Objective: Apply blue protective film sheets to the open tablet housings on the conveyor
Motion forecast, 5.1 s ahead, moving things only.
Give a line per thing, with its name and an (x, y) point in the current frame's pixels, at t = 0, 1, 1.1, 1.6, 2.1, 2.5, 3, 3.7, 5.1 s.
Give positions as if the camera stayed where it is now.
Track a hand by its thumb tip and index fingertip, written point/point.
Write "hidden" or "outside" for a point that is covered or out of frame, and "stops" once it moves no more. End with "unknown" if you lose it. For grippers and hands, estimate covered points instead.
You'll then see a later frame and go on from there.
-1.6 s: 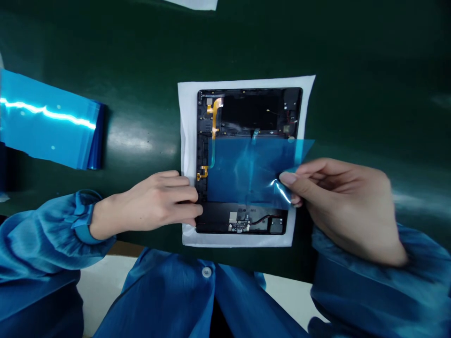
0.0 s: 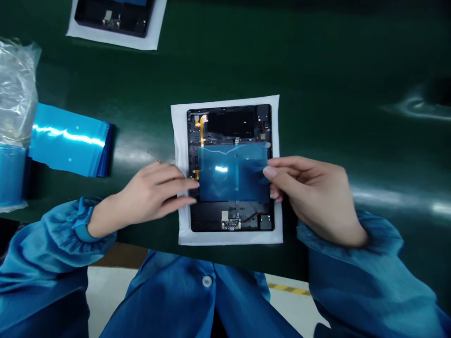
black tablet housing on white sheet: (230, 169) (230, 169) (230, 169) (230, 169) (230, 169) (230, 169) (230, 169) (215, 175) outside
blue protective film sheet: (234, 173) (228, 172) (228, 172) (228, 172) (228, 172) (228, 172) (228, 172) (215, 170) outside
left hand: (194, 201)/(197, 185) (196, 159)/(212, 138) (194, 171)/(201, 136) (195, 194)/(196, 135) (196, 196)/(197, 136) (196, 196)/(196, 135) (195, 195)/(195, 134) (211, 107)/(210, 96) (177, 72)/(173, 58)
right hand: (260, 168)/(261, 166) (282, 158)/(271, 153) (263, 175)/(247, 163) (211, 214)/(203, 180) (213, 201)/(208, 173) (211, 224)/(208, 194) (235, 202)/(239, 171) (268, 147)/(254, 154) outside

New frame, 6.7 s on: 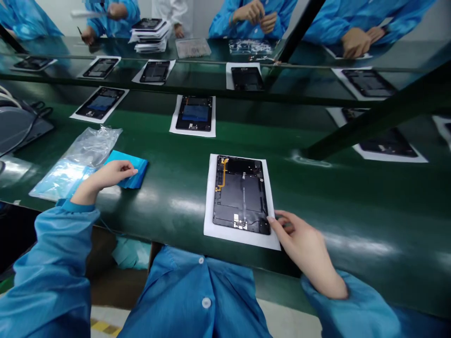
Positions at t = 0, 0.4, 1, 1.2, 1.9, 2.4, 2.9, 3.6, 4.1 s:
blue protective film sheet: (128, 167) (145, 178) (157, 192) (137, 177) (135, 166) (137, 170) (157, 178) (211, 171) (256, 179)
pale blue backing sheet: hidden hidden (174, 192) (181, 183) (123, 254) (121, 252) hidden hidden hidden
left hand: (142, 170)/(130, 176) (144, 177)/(137, 184) (153, 187)/(146, 193) (128, 172)/(119, 179) (120, 164)/(118, 167) (127, 170)/(118, 164) (152, 192)/(149, 193) (134, 180)/(132, 179) (218, 193)/(213, 183)
right hand: (268, 219)/(270, 215) (178, 217)/(180, 199) (176, 197)/(178, 196) (191, 190)/(193, 189) (119, 254)/(124, 243) (121, 265)/(122, 252) (147, 200)/(151, 186) (228, 185)/(222, 182) (271, 181)/(271, 180)

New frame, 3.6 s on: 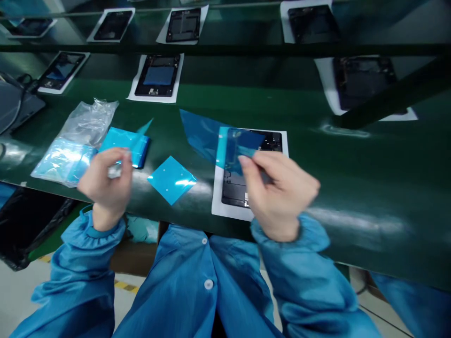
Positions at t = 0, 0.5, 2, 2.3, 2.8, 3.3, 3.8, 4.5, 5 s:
black tablet housing on white sheet: (252, 169) (252, 169) (242, 170) (242, 170) (241, 171) (240, 171) (239, 171) (239, 168) (238, 167)
blue protective film sheet: (220, 143) (274, 151) (245, 172) (246, 173) (244, 172) (243, 172) (242, 172) (240, 168) (241, 167)
left hand: (132, 158)/(130, 158) (227, 170)/(221, 160) (211, 187)/(209, 187) (211, 188)/(210, 187) (211, 188)/(209, 188) (211, 188)/(209, 188) (209, 188)/(209, 186) stops
right hand: (241, 158)/(234, 155) (294, 152)/(292, 152) (255, 173)/(266, 181) (257, 174)/(266, 180) (254, 172)/(265, 181) (253, 173)/(263, 181) (253, 172)/(262, 181) (253, 169)/(258, 176) (254, 170)/(259, 174)

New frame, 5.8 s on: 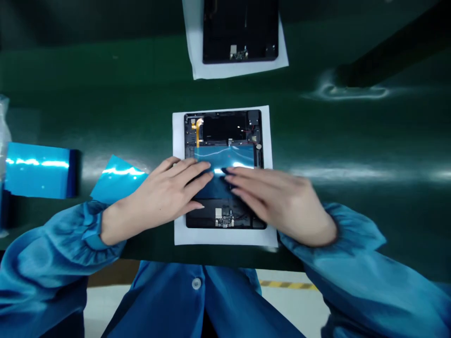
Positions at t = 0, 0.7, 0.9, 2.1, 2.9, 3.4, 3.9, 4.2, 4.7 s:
black tablet housing on white sheet: (225, 169) (225, 169) (225, 169) (229, 169) (256, 158) (270, 58) outside outside outside
black tablet housing on white sheet: (240, 24) (240, 24) (240, 24) (240, 24) (240, 24) (240, 24) (154, 8) (147, 0) (158, 100)
blue protective film sheet: (224, 172) (224, 172) (224, 172) (229, 168) (256, 166) (269, 66) outside outside outside
left hand: (202, 202)/(208, 173) (197, 218)/(199, 147) (197, 218)/(200, 147) (210, 113)/(206, 99) (227, 86)/(228, 93) (152, 29)/(138, 26) (127, 53)/(121, 55) (114, 43)/(111, 39) (116, 131)/(117, 124)
right hand: (237, 188)/(227, 178) (210, 188)/(208, 160) (211, 195)/(207, 169) (240, 197)/(236, 178) (287, 194)/(287, 175) (305, 100)/(293, 116) outside (247, 42)/(246, 40) (199, 101)/(196, 117)

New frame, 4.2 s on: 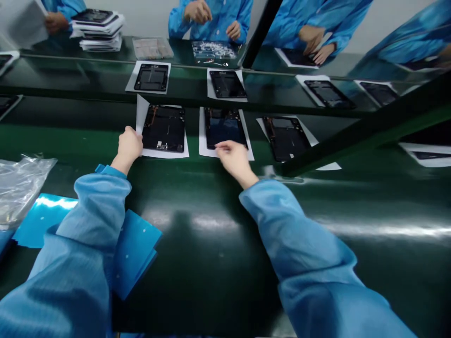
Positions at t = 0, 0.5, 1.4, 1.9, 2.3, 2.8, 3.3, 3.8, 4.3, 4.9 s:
black tablet housing on white sheet: (164, 128) (167, 181) (225, 229) (225, 229) (225, 229) (225, 229) (225, 229) (225, 229) (225, 229) (221, 230)
blue protective film sheet: (135, 246) (135, 246) (141, 227) (138, 254) (132, 258) (86, 195) (117, 215) (148, 272) (190, 281) (224, 217)
pale blue backing sheet: hidden hidden hidden hidden hidden (154, 288) outside hidden hidden hidden
left hand: (139, 138)/(137, 135) (131, 193)/(132, 187) (143, 255)/(147, 234) (135, 270)/(137, 262) (137, 293)/(136, 292) (40, 217)/(46, 212) (58, 248)/(79, 233) (164, 305)/(170, 301) (169, 279)/(170, 278) (184, 254)/(177, 261)
right hand: (218, 147)/(217, 145) (190, 180)/(188, 187) (257, 247)/(256, 230) (127, 313)/(135, 263) (114, 329)/(123, 280) (173, 317)/(169, 311) outside (159, 310)/(147, 294) (213, 281)/(209, 283) (238, 222)/(247, 221)

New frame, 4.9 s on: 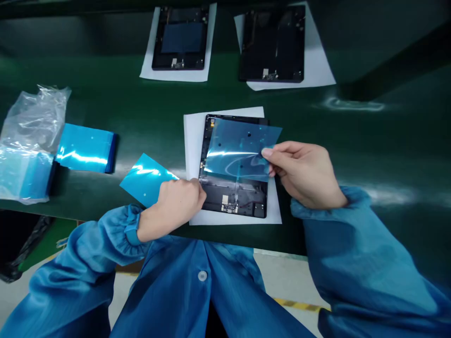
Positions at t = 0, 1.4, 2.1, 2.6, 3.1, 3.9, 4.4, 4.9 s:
black tablet housing on white sheet: (234, 166) (222, 163) (222, 164) (221, 166) (221, 165) (229, 170) stops
blue protective film sheet: (240, 150) (234, 172) (231, 172) stops
left hand: (194, 186)/(188, 192) (189, 180)/(190, 184) (190, 180)/(189, 183) (190, 180)/(190, 183) (190, 180)/(189, 182) (205, 176)/(215, 169) (224, 172)/(249, 171) (206, 197)/(201, 143)
right hand: (256, 151)/(267, 154) (242, 165)/(252, 170) (238, 167)/(250, 170) (238, 168)/(250, 172) (239, 168)/(249, 169) (243, 169)/(251, 169) (250, 159)/(259, 165) (215, 188)/(207, 169)

